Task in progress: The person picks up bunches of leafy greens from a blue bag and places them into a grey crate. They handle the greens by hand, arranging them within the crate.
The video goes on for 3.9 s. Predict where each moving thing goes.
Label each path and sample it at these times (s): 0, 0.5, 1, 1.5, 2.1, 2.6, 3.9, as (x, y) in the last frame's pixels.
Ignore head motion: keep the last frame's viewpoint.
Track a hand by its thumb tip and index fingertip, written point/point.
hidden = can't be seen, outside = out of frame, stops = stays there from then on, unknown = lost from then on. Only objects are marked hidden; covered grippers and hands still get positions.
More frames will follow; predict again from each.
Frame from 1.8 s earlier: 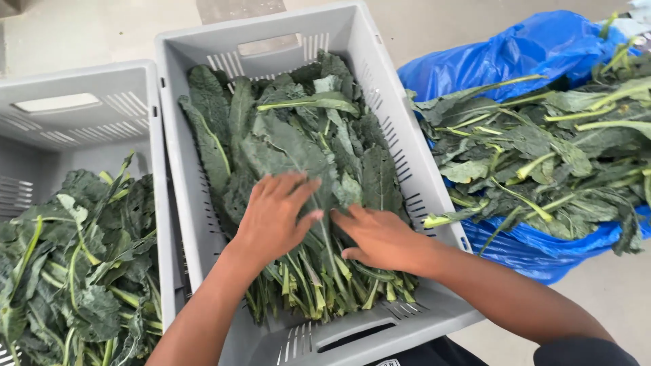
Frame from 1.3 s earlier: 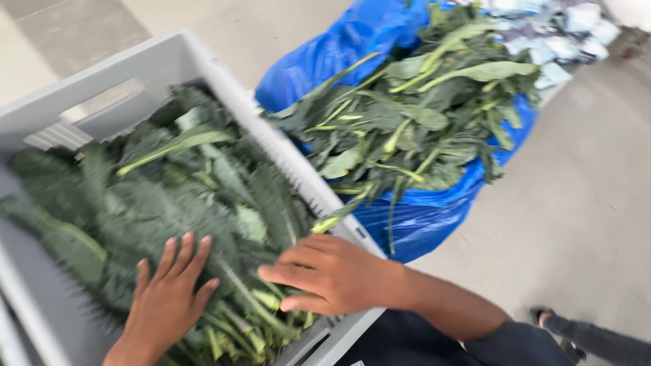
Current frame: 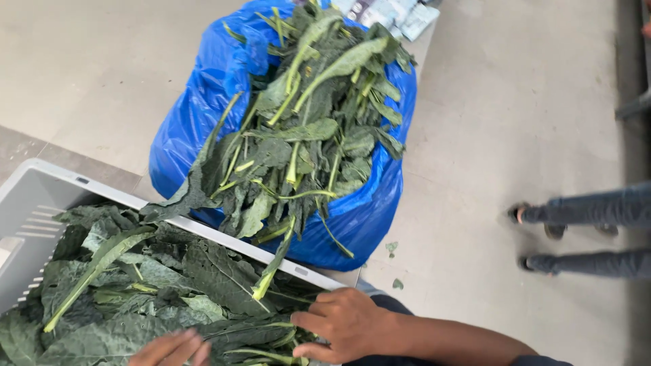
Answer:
small dark kale leaf with thin stem: (319, 198) (319, 198) (319, 198) (319, 198) (359, 151) hidden hidden
bunch of kale leaves: (295, 132) (295, 132) (295, 132) (295, 132) (295, 132) (295, 132) (312, 119)
right hand: (299, 354)/(299, 320) (293, 332)/(297, 306) (305, 340)/(309, 314) (331, 223)/(341, 200) (347, 178)/(350, 162) (346, 117)/(318, 68) (317, 112)/(299, 107)

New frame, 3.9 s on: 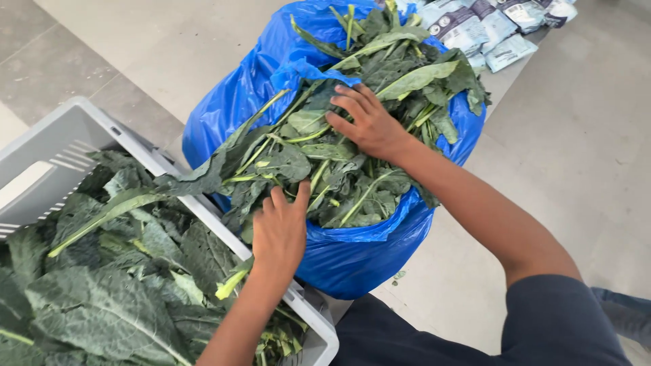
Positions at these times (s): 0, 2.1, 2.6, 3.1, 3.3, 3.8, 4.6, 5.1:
bunch of kale leaves: (341, 130) hidden hidden (305, 120) (332, 160) (334, 138) stops
small light green kale leaf: hidden hidden hidden hidden hidden (332, 144) (334, 163) (315, 198)
left hand: (295, 213)/(303, 183) (295, 204)/(285, 183) (328, 182)/(327, 158) (356, 270)/(357, 226) outside/(388, 320) (333, 241)/(302, 198) (328, 236)/(310, 203) (323, 222)/(332, 207)

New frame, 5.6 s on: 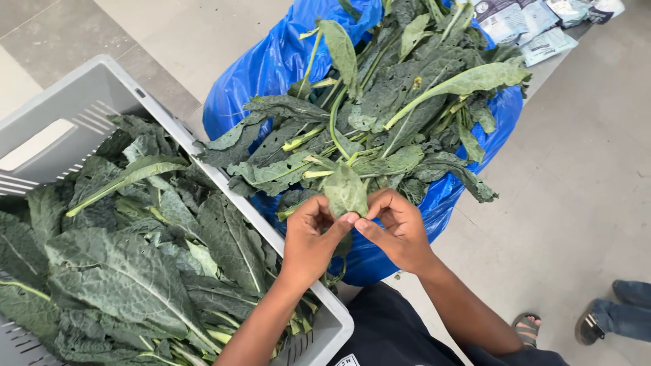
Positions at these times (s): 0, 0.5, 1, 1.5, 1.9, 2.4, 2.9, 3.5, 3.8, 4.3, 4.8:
small light green kale leaf: (346, 191) (333, 189) (339, 190) (332, 187) (340, 183) (335, 176) (367, 170) (328, 188) (277, 199) (141, 225) (143, 241)
left hand: (350, 219)/(342, 205) (347, 210)/(348, 198) (346, 209)/(334, 215) (340, 206)/(329, 213) (345, 209)/(335, 205) (341, 204)/(334, 196) (357, 216)/(351, 185) (354, 222)/(366, 207) (303, 206)/(333, 181) (161, 243)/(166, 241) (169, 276)/(149, 253)
right hand: (362, 225)/(371, 219) (359, 228)/(352, 201) (358, 225)/(365, 219) (357, 233)/(354, 226) (360, 228)/(360, 224) (365, 218)/(368, 218) (353, 222)/(358, 204) (361, 237)/(352, 218) (344, 243)/(355, 197) (300, 334)/(292, 312) (307, 283)/(307, 273)

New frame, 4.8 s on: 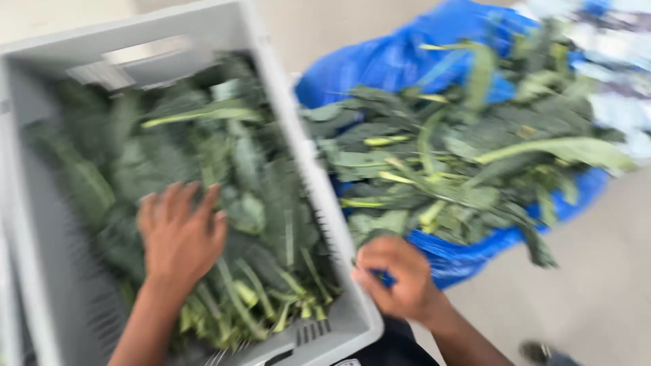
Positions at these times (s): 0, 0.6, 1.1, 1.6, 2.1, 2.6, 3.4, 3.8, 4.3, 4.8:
long kale leaf with holes: (509, 127) (509, 127) (500, 127) outside outside (393, 136) (264, 183) (272, 174) (278, 170) (285, 168)
left hand: (221, 214)/(213, 185) (240, 229)/(231, 208) (241, 225)/(230, 206) (243, 226)/(230, 209) (249, 230)/(236, 211) (289, 251)/(275, 226) (293, 240)/(278, 227) (258, 218)/(262, 210) (249, 219)/(256, 212) (269, 222)/(251, 204)
right hand: (358, 271)/(365, 261) (470, 161)/(488, 126) (510, 126)/(506, 115) outside outside (426, 169)/(407, 112) (275, 219)/(271, 165) (288, 197)/(281, 179) (297, 186)/(305, 173) (285, 201)/(297, 170)

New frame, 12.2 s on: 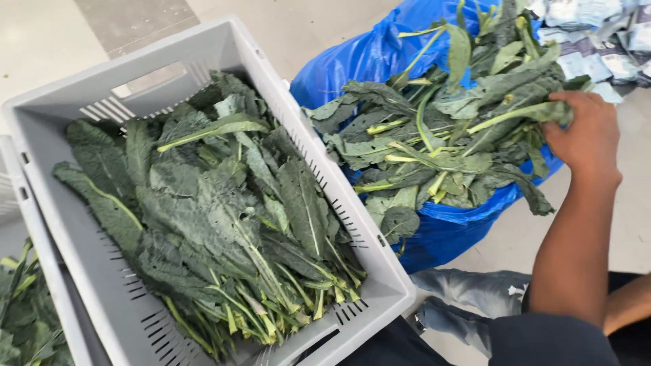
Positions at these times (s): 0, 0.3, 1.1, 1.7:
narrow pale folded kale leaf: (534, 113) (576, 83) (255, 300) (239, 246)
right hand: (552, 122)/(558, 102) (600, 90)/(599, 81) (256, 290)/(238, 293) (240, 248)/(220, 232)

